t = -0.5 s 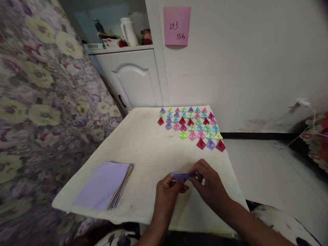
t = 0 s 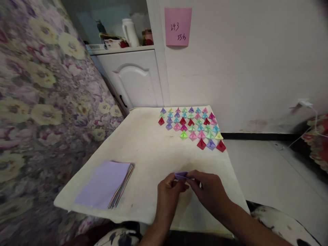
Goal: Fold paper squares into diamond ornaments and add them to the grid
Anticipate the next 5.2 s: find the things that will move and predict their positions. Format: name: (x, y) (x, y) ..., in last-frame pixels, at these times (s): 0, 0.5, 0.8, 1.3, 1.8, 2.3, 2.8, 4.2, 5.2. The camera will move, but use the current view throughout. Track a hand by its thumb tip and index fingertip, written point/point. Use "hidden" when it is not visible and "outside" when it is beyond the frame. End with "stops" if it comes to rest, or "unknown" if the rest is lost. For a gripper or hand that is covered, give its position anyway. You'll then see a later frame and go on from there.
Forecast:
folded purple paper ornament: (182, 176) (185, 176) (188, 174) (184, 182) (183, 186) (182, 186) (182, 187) (183, 180) (177, 176)
left hand: (185, 179)/(187, 178) (184, 182)/(191, 178) (181, 183)/(189, 170) (183, 183)/(189, 180) (184, 188)/(188, 177) (182, 188)/(189, 186) (180, 188)/(184, 192) (184, 177)/(182, 182) (177, 172)/(176, 177)
right hand: (190, 181)/(186, 180) (190, 180)/(185, 179) (193, 177)/(187, 179) (191, 187)/(187, 190) (190, 190)/(187, 196) (189, 191)/(188, 196) (192, 194)/(190, 199) (186, 181)/(185, 171) (183, 185)/(188, 182)

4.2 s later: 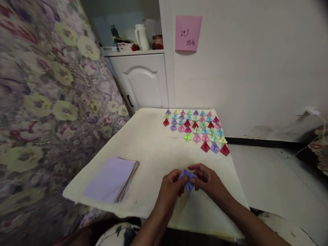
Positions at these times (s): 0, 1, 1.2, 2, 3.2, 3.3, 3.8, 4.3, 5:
folded purple paper ornament: (188, 179) (182, 175) (182, 174) (188, 171) (181, 173) stops
left hand: (189, 176)/(187, 181) (182, 172)/(181, 177) (181, 171)/(181, 177) (187, 175)/(183, 168) (182, 171)/(181, 171) (182, 172)/(181, 171) (183, 172)/(183, 172) (184, 174)/(186, 173) (185, 173)/(186, 172)
right hand: (191, 180)/(190, 171) (188, 184)/(193, 182) (188, 182)/(192, 179) (193, 173)/(194, 174) (189, 182)/(190, 178) (189, 181)/(191, 177) (191, 183)/(191, 178) (194, 178)/(195, 176) (193, 177)/(193, 177)

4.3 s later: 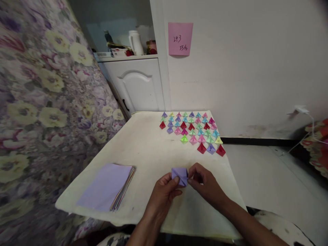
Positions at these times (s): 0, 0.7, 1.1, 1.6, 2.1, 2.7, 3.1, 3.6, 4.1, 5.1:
folded purple paper ornament: (180, 176) (179, 175) (179, 175) (181, 174) (182, 169) (185, 166) (186, 167) (185, 170) (188, 178) (186, 178)
left hand: (180, 178)/(182, 176) (181, 177)/(182, 175) (181, 177)/(182, 176) (183, 176)/(183, 175) (185, 172)/(185, 172) (187, 171)/(188, 172) (189, 173)/(188, 167) (186, 174)/(184, 173) (191, 180)/(184, 164) (187, 178)/(184, 173)
right hand: (191, 181)/(191, 179) (189, 180)/(189, 180) (189, 181)/(189, 180) (192, 179)/(191, 178) (194, 177)/(191, 179) (194, 169)/(194, 170) (191, 173)/(192, 178) (187, 179)/(193, 185) (196, 171)/(194, 165) (192, 175)/(196, 185)

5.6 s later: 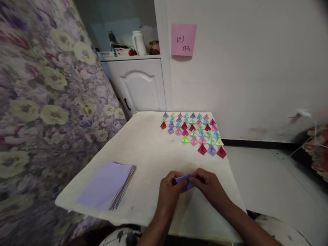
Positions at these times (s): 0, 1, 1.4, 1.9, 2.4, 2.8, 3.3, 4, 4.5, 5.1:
folded purple paper ornament: (186, 181) (192, 176) (192, 173) (188, 170) (194, 176) (194, 176) (189, 173) stops
left hand: (187, 181)/(185, 181) (194, 179)/(196, 182) (192, 176)/(195, 178) (192, 174)/(192, 172) (192, 170)/(198, 175) (197, 178)/(198, 178) (193, 175)/(195, 173) (191, 174)/(193, 173) (187, 172)/(193, 173) (189, 171)/(193, 173)
right hand: (191, 179)/(189, 180) (195, 173)/(197, 175) (197, 172)/(196, 167) (196, 173)/(196, 172) (194, 171)/(196, 173) (195, 171)/(197, 172) (195, 174)/(191, 173) (193, 175)/(190, 173) (198, 177)/(188, 173) (195, 176)/(189, 170)

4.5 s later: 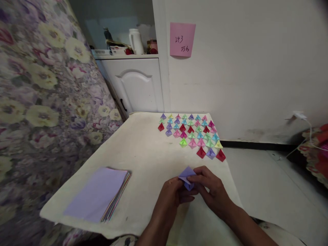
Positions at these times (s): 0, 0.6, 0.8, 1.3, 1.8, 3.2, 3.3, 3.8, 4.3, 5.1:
folded purple paper ornament: (188, 178) (188, 178) (190, 177) (192, 177) (194, 176) (192, 177) (192, 178) (192, 181) (197, 184) (195, 185)
left hand: (187, 179)/(193, 179) (189, 178)/(193, 179) (192, 179)/(194, 180) (190, 177)/(193, 184) (193, 181)/(190, 182) (193, 181)/(192, 182) (193, 182)/(192, 182) (196, 184)/(195, 183) (199, 188)/(198, 187) (197, 186)/(192, 177)
right hand: (199, 184)/(188, 180) (195, 183)/(189, 177) (193, 180)/(193, 165) (193, 180)/(193, 170) (194, 178)/(192, 172) (193, 184)/(192, 177) (194, 183)/(192, 178) (194, 182)/(194, 181) (197, 176)/(201, 182) (196, 180)/(196, 181)

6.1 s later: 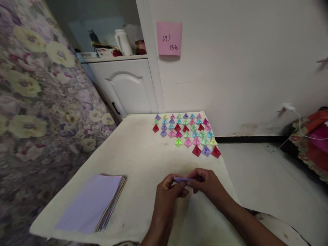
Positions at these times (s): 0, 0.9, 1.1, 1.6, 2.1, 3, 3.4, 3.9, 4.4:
right hand: (186, 182)/(188, 182) (191, 175)/(191, 175) (191, 176)/(192, 176) (191, 177)/(191, 177) (191, 181)/(184, 179) (192, 180)/(187, 181) (191, 181)/(183, 181) (190, 186)/(183, 186) (190, 186)/(183, 188)

